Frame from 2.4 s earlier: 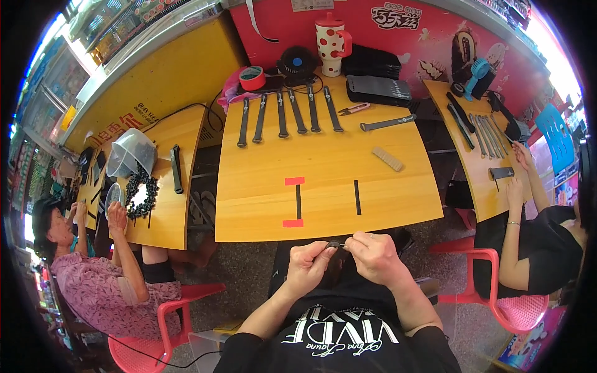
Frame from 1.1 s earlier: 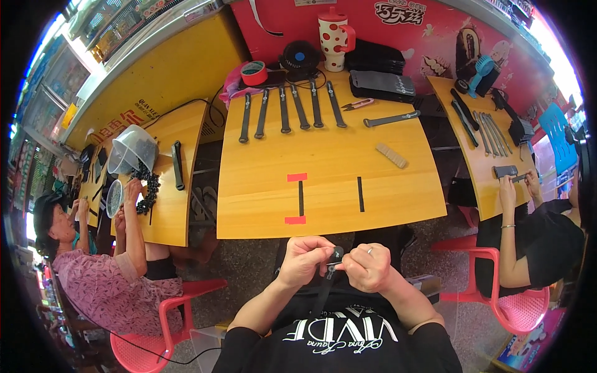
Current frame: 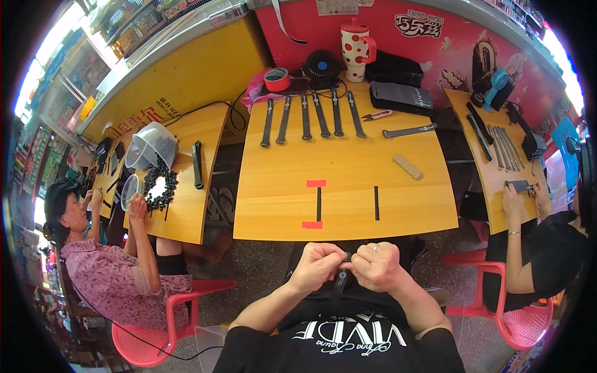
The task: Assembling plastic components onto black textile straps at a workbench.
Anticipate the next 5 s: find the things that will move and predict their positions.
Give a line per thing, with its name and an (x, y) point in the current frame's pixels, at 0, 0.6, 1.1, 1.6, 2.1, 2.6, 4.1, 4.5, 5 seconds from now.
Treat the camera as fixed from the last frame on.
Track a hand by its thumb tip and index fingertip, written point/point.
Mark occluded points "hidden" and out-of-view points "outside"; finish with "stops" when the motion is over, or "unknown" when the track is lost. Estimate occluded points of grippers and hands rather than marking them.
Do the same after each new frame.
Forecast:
black textile strap with white logo: (338, 291) (311, 272) (345, 283) (404, 192) (407, 148) stops
black textile strap with white logo: (344, 266) (260, 201) (264, 209) (267, 202) (267, 202) (267, 202) (221, 209) (320, 262) (347, 268)
thin metal pick tool with black grip: hidden hidden hidden hidden (436, 144) (448, 142) (455, 144) (428, 176) (363, 237)
left hand: (341, 254)/(347, 259) (234, 170)/(237, 181) (256, 177)/(256, 170) (365, 192)/(366, 198) (380, 146)/(371, 150) (399, 146)/(385, 140) (219, 185)/(223, 187) (318, 229)/(337, 225) (348, 232)/(366, 231)
right hand: (345, 267)/(364, 269) (336, 316)/(352, 304) (373, 257)/(386, 264) (444, 188)/(439, 205) (434, 146)/(439, 153) (448, 142)/(448, 153) (454, 142)/(455, 148) (415, 209)/(411, 201) (369, 249)/(370, 241)

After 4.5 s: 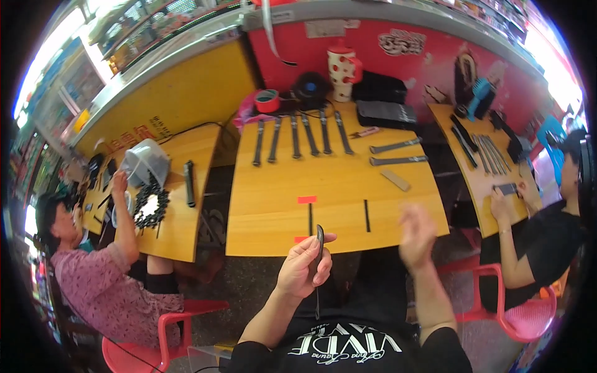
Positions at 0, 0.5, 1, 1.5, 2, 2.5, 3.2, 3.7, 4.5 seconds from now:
black textile strap with white logo: (317, 270) (344, 277) (341, 275) (337, 278) (339, 276) (347, 268) (346, 286) (349, 275) (336, 275)
thin metal pick tool with black grip: (419, 187) (358, 247) (359, 253) (357, 260) (355, 262) (355, 266) (354, 268) (352, 270) (348, 272)
left hand: (314, 240)/(333, 235) (343, 242)/(360, 241) (344, 248)/(357, 251) (348, 260)/(355, 264) (348, 265)/(352, 267) (348, 262)/(350, 270) (350, 277)/(348, 282) (350, 270)/(349, 275) (335, 272)/(342, 276)
right hand: (408, 217)/(404, 209) (365, 258)/(365, 250) (363, 262)/(365, 254) (367, 268)/(368, 255) (361, 269)/(359, 256) (358, 268)/(364, 247) (366, 274)/(347, 265) (355, 272)/(357, 251) (355, 275)/(352, 270)

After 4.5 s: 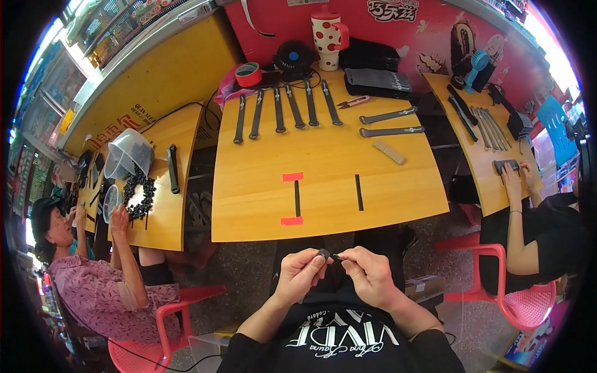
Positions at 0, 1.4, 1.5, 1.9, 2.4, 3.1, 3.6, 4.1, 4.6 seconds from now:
black textile strap with white logo: (325, 261) (331, 266) (330, 266) (328, 266) (331, 267) (333, 284) (337, 296) (337, 300) (329, 290)
left hand: (323, 257)/(332, 261) (329, 262)/(338, 260) (327, 261)/(336, 257) (328, 261)/(333, 258) (332, 260)/(335, 261) (328, 270)/(333, 270) (332, 279)/(335, 286) stops
right hand: (345, 261)/(341, 255) (351, 267)/(345, 255) (350, 269)/(344, 256) (350, 270)/(345, 255) (346, 267)/(341, 254) (342, 273)/(355, 271) (341, 288)/(354, 283) (341, 293)/(356, 291) (333, 293)/(350, 289)

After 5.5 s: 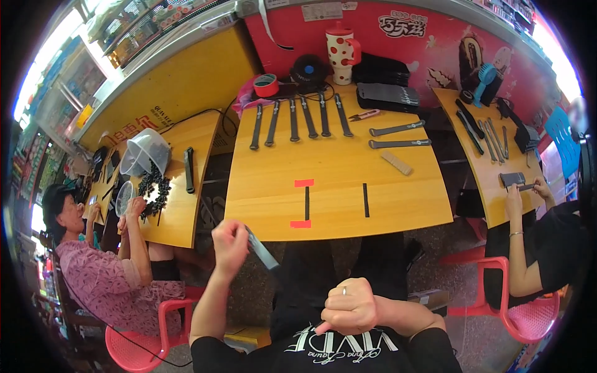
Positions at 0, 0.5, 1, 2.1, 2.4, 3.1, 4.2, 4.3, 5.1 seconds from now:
black textile strap with white logo: (298, 297) (384, 321) (350, 300) (336, 284) (335, 280) (355, 264) (339, 199) (336, 194) (337, 195)
black textile strap with white logo: (260, 251) (259, 195) (255, 198) stops
left hand: (242, 226)/(246, 230) (224, 173)/(223, 176) (228, 165)/(226, 164) (332, 294)/(336, 299) (333, 290)/(336, 294) (343, 278)/(347, 280) (300, 202)/(302, 207) (299, 197)/(302, 200) (299, 201)/(298, 197)
right hand: (314, 331)/(329, 316) (409, 312)/(401, 296) (387, 267)/(391, 274) (396, 120)/(391, 121) (391, 118)/(389, 116) (371, 258)/(373, 255) (383, 197)/(382, 202) (378, 191)/(379, 198) (378, 193)/(378, 192)

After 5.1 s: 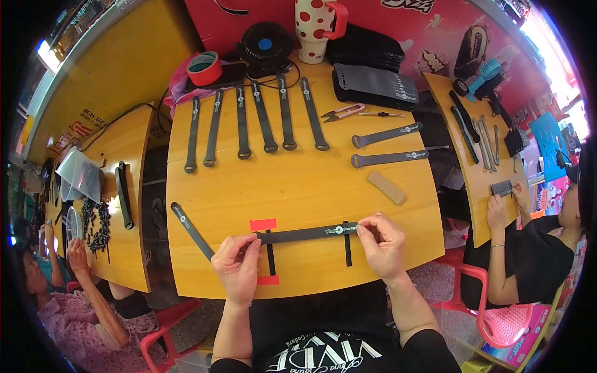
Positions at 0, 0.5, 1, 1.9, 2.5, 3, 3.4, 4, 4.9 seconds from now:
black textile strap with white logo: (308, 234) (306, 236) (305, 240) (308, 240) (308, 240) (309, 240) (308, 240) (307, 241) (308, 220)
left hand: (258, 242)/(257, 238) (255, 243)/(254, 239) (254, 247)/(254, 242) (257, 245)/(257, 241) (257, 245)/(256, 240) (259, 244)/(257, 239) (260, 245)/(258, 239) (259, 243)/(257, 238) (234, 248)/(213, 237)

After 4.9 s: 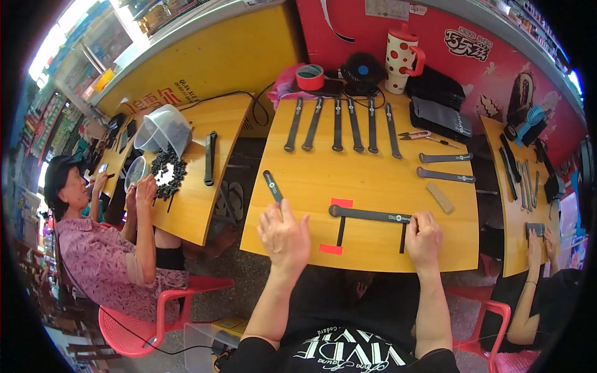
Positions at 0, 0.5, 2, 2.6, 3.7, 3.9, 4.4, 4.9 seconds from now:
black textile strap with white logo: (278, 198) (214, 230) (377, 238) (379, 215) (379, 212) stops
left hand: (307, 220)/(292, 206) (234, 239)/(232, 237) (330, 232)/(332, 228) (327, 223)/(323, 220) (322, 223)/(317, 221) stops
right hand: (416, 221)/(416, 220) (337, 298)/(334, 284) (418, 244)/(419, 237) (418, 230)/(419, 226) stops

